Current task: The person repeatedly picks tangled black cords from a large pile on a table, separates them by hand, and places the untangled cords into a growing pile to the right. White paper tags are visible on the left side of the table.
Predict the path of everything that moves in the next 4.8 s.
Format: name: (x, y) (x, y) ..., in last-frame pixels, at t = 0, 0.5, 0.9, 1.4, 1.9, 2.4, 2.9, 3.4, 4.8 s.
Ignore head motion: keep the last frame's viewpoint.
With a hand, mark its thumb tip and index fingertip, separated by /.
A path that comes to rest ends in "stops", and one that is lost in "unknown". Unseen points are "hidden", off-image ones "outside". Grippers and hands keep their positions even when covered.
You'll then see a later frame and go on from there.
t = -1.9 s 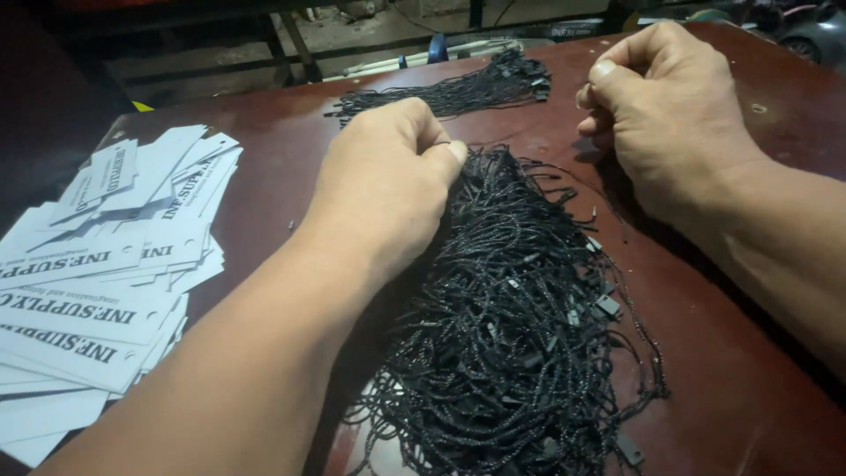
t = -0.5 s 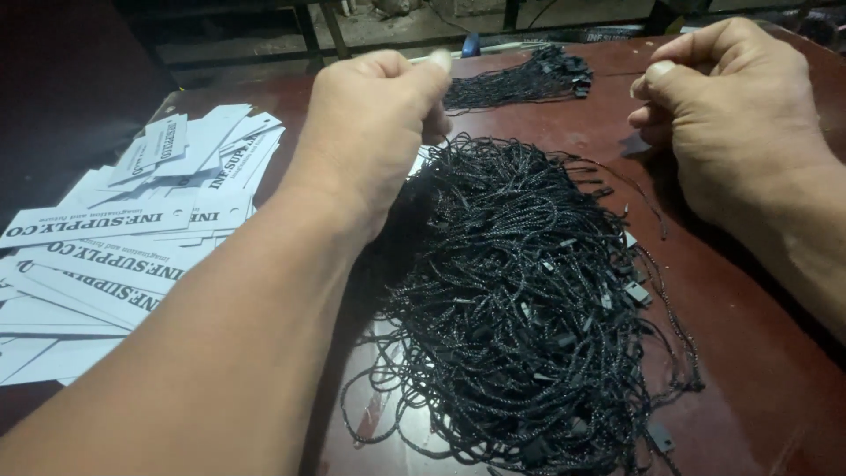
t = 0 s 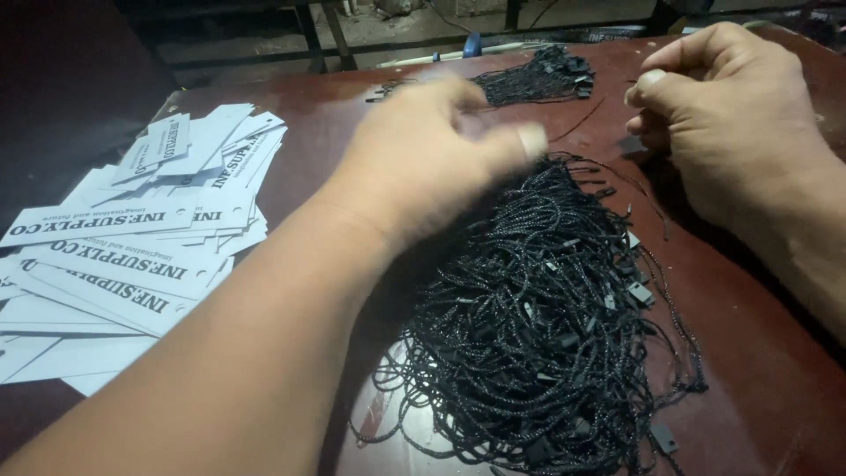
black cord with plastic clasp: (575, 127) (566, 123) (590, 62) (532, 103) (490, 118) (498, 118) (501, 122) (497, 105) hidden
left hand: (546, 137)/(487, 101) (497, 143)/(501, 163) (549, 100)/(488, 20) (443, 71)/(449, 103) (341, 150)/(375, 119) (414, 139)/(412, 155) (409, 138)/(405, 153) (414, 125)/(399, 115) (488, 195)/(456, 186)
right hand: (631, 82)/(650, 70) (633, 79)/(644, 74) (628, 14)/(650, 23) (624, 94)/(625, 96) (625, 105)/(621, 90) (614, 120)/(595, 113) (609, 111)/(598, 108) (578, 115)/(586, 102) (567, 184)/(560, 184)

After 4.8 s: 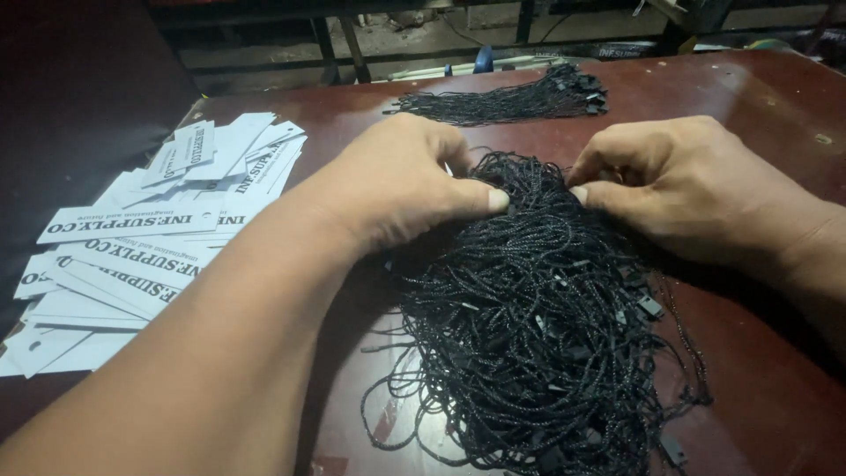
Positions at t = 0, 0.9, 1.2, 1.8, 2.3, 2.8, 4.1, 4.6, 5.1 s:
left hand: (504, 205)/(472, 195) (540, 133)/(499, 152) (517, 177)/(503, 177) (505, 199)/(470, 199) (493, 171)/(464, 170) (534, 150)/(507, 154) (553, 156)/(539, 170) (526, 139)/(539, 138) (485, 182)/(475, 179)
right hand: (580, 197)/(572, 196) (592, 212)/(575, 198) (586, 179)/(593, 188) (580, 193)/(581, 192) (582, 194)/(579, 190) (580, 187)/(582, 184) (610, 167)/(588, 165) (584, 150)/(575, 153) (565, 218)/(574, 220)

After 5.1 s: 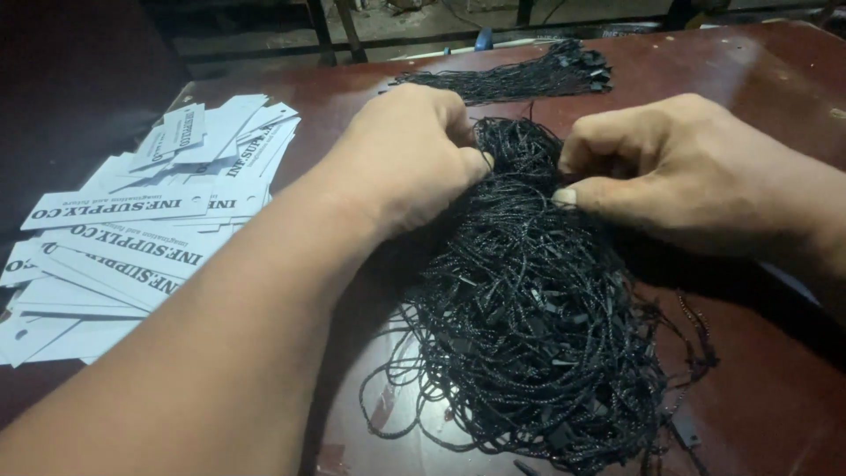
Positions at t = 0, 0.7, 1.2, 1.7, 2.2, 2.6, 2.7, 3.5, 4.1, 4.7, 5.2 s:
black cord with plastic clasp: hidden hidden hidden (599, 108) (586, 111) (555, 90) (557, 91) (586, 96) (572, 100) (575, 88) (568, 83)
left hand: (483, 163)/(473, 160) (478, 96)/(475, 105) (572, 176)/(539, 169) (585, 124)/(549, 34) (569, 108)/(563, 143) (505, 74)/(510, 103) (502, 74)/(507, 102) (622, 144)/(605, 105) (501, 119)/(497, 143) (505, 126)/(495, 144) (480, 84)/(475, 110)
right hand: (567, 199)/(576, 202) (595, 149)/(599, 150) (584, 167)/(609, 169) (610, 95)/(598, 88) (600, 96)/(608, 118) (597, 118)/(599, 106) (600, 112)/(619, 101) (604, 83)/(598, 66) (644, 92)/(635, 99) (654, 76)/(651, 83) (630, 88)/(615, 84)

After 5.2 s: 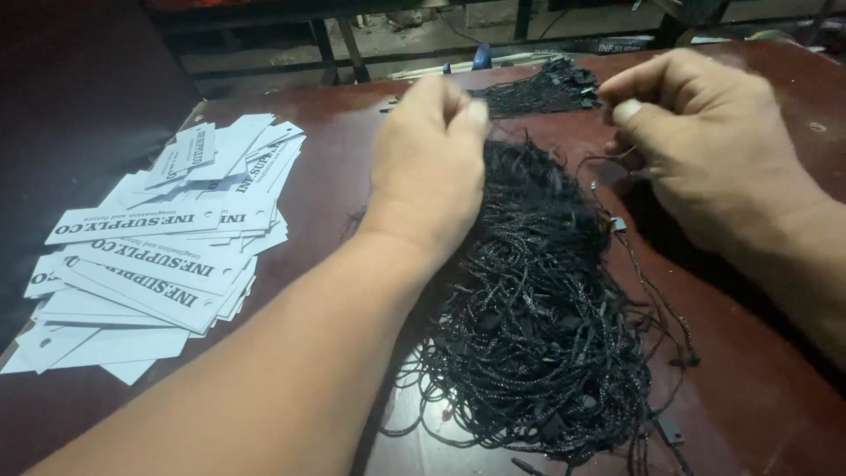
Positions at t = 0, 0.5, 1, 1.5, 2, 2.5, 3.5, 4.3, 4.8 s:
black cord with plastic clasp: (555, 106) (557, 142) (549, 138) (579, 140) (575, 126) (555, 109) (551, 105) (513, 130) (513, 122)
left hand: (474, 108)/(469, 132) (469, 110)/(467, 140) (484, 134)/(474, 143) (491, 153)/(491, 158) (495, 143)/(491, 153) (483, 97)/(481, 124) (466, 101)/(465, 124) (406, 98)/(408, 118) (452, 128)/(432, 107)
right hand: (614, 109)/(600, 105) (602, 129)/(582, 134) (613, 132)/(593, 124) (630, 104)/(624, 102) (618, 103)/(613, 121) (632, 90)/(632, 113) (633, 109)/(634, 96) (628, 86)/(613, 98) (623, 112)/(609, 113)

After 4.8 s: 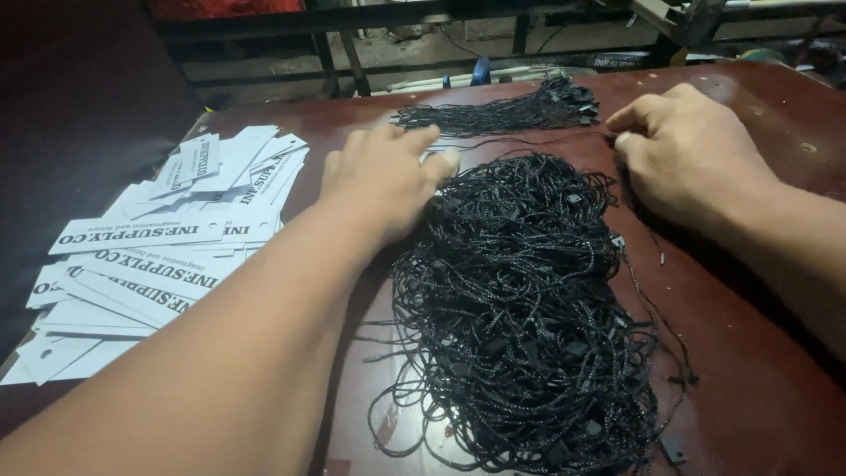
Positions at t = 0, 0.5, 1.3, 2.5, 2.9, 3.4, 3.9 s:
left hand: (457, 146)/(436, 123) (451, 154)/(417, 147) (460, 151)/(415, 139) (463, 148)/(417, 132) (436, 111)/(385, 94) (507, 182)/(479, 186) (445, 157)/(450, 161)
right hand: (623, 133)/(609, 133) (600, 139)/(595, 137) (576, 144)/(587, 120) (575, 153)/(582, 121) (605, 136)/(613, 92) (577, 194)/(572, 202) (608, 163)/(600, 155)

